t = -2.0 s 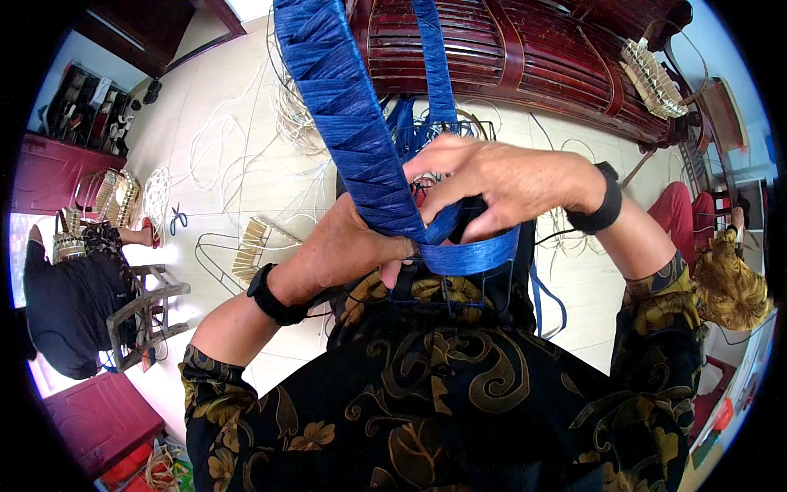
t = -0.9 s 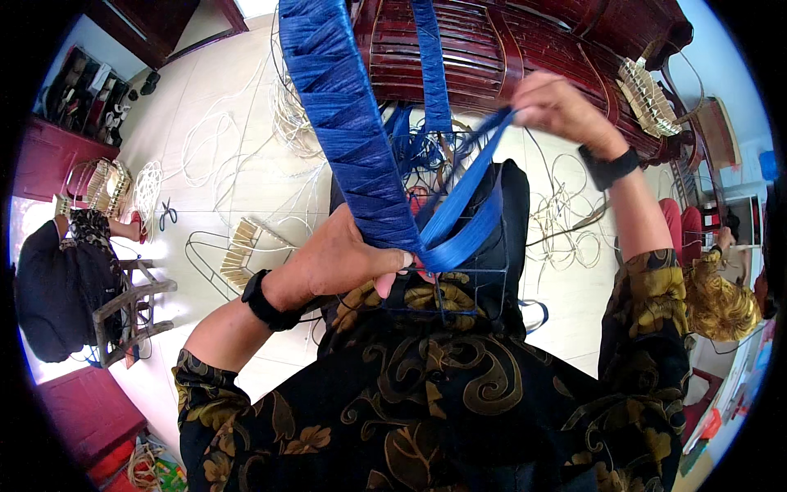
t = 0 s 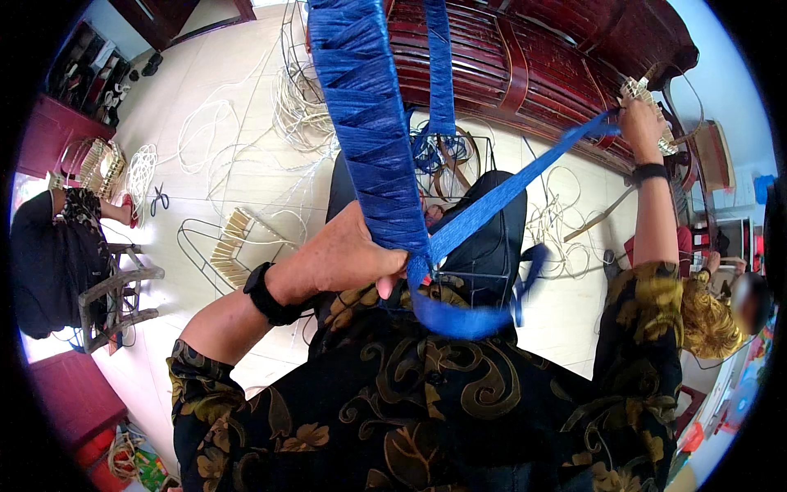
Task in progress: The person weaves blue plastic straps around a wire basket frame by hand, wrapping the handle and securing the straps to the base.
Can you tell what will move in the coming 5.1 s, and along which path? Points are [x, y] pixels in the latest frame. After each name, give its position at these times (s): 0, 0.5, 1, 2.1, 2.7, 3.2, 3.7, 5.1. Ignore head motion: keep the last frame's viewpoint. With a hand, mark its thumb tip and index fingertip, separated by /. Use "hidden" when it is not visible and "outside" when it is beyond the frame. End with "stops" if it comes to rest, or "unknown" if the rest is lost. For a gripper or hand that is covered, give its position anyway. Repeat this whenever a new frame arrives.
wire basket frame with blue-wrapped handle: [398, 229] [396, 227] [400, 226] [413, 223] [378, 198] [366, 224] [359, 217] [389, 236]
blue plastic strap: [510, 187] [469, 196] [523, 200] [458, 229] [448, 178] [477, 158] [577, 219] [464, 215]
left hand: [419, 260]/[428, 235] [412, 259]/[423, 234] [416, 254]/[427, 243] [427, 252]/[443, 228] [411, 231]/[417, 215] [385, 254]/[411, 232] [376, 250]/[395, 235] [407, 267]/[435, 229]
right hand: [614, 106]/[615, 100] [516, 155]/[518, 150] [644, 111]/[644, 97] [475, 217]/[468, 211] [503, 204]/[472, 167] [542, 91]/[541, 94] [735, 237]/[738, 240] [508, 185]/[491, 180]

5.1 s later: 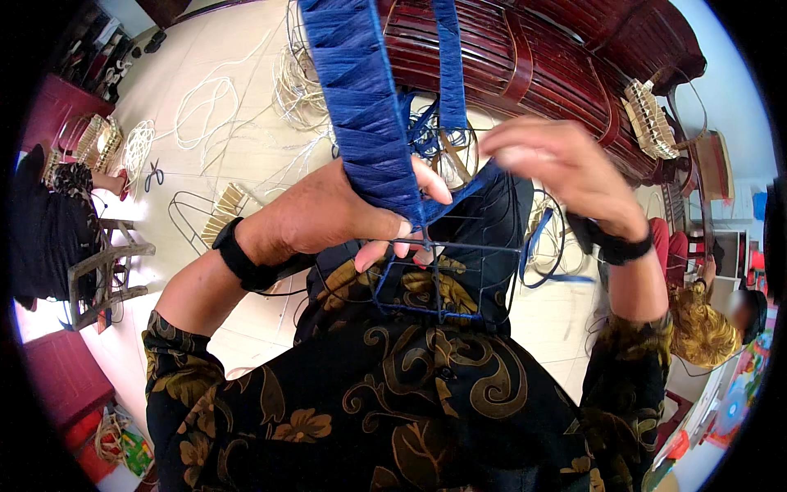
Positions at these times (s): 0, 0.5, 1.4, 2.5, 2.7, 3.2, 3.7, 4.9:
wire basket frame with blue-wrapped handle: [392, 200] [423, 202] [437, 193] [436, 199] [436, 200] [436, 193] [446, 187] [445, 183]
blue plastic strap: [470, 189] [472, 215] [480, 209] [470, 219] [470, 220] [469, 212] [484, 205] [464, 207]
left hand: [409, 234]/[440, 198] [397, 219]/[424, 205] [420, 201]/[411, 212] [395, 205]/[422, 211] [395, 206]/[432, 205] [419, 205]/[407, 217] [415, 191]/[423, 197] [441, 191]/[433, 196]
right hand: [517, 162]/[500, 157] [482, 225]/[495, 219] [481, 216]/[486, 220] [470, 233]/[471, 232] [472, 232]/[475, 232] [476, 226]/[481, 225] [489, 212]/[494, 210] [466, 194]/[476, 212]

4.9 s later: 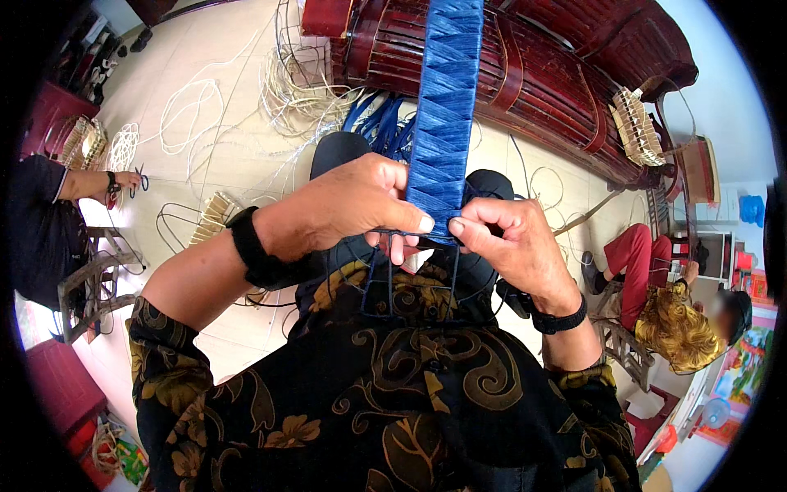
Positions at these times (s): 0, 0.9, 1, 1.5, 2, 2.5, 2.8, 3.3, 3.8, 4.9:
blue plastic strap: [453, 237] [468, 225] [468, 226] [473, 230] [476, 236] [479, 231] [481, 231] [462, 255] [464, 252] [474, 244]
left hand: [431, 224]/[423, 228] [422, 228]/[416, 233] [423, 229]/[417, 234] [425, 226]/[426, 236] [419, 225]/[395, 230] [420, 222]/[418, 231] [414, 224]/[397, 229] [407, 226]/[393, 207] [381, 255]/[378, 254] [425, 212]/[409, 225]
right hand: [456, 226]/[464, 241] [475, 223]/[478, 232] [475, 228]/[477, 233] [485, 241]/[502, 238] [486, 258]/[500, 250] [494, 244]/[504, 239] [496, 248]/[511, 244] [457, 283]/[473, 284] [465, 277]/[476, 277] [479, 270]/[487, 274]

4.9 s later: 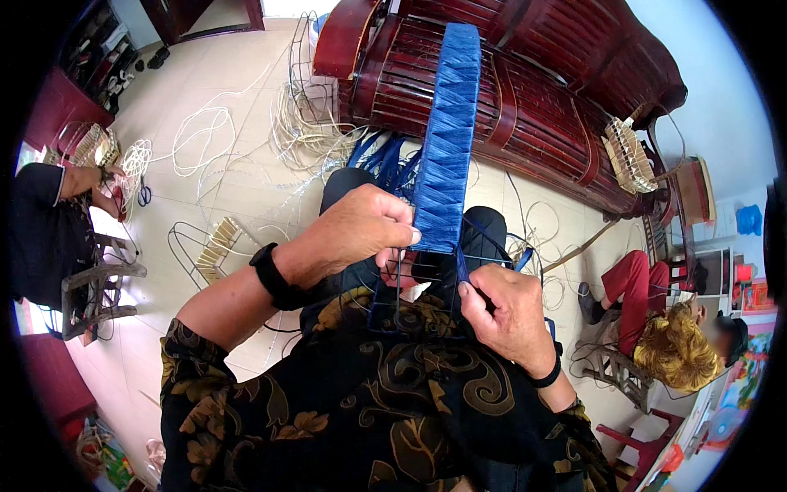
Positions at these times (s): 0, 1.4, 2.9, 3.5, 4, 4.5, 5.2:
wire basket frame with blue-wrapped handle: [437, 234] [435, 242] [436, 233] [437, 236] [434, 240] [447, 202] [443, 242]
blue plastic strap: [462, 266] [466, 259] [464, 263] [464, 266] [468, 266] [476, 269] [498, 249]
left hand: [419, 238]/[405, 250] [416, 255]/[395, 265] [441, 84]/[461, 107] [456, 53]/[481, 75] [418, 124]/[412, 126] [448, 249]/[479, 229] [469, 246]/[470, 247]
right hand: [467, 289]/[474, 293] [474, 267]/[486, 284] [474, 279]/[487, 292] [473, 281]/[487, 295] [479, 281]/[488, 291] [494, 284]/[500, 292] [530, 254]/[535, 245]

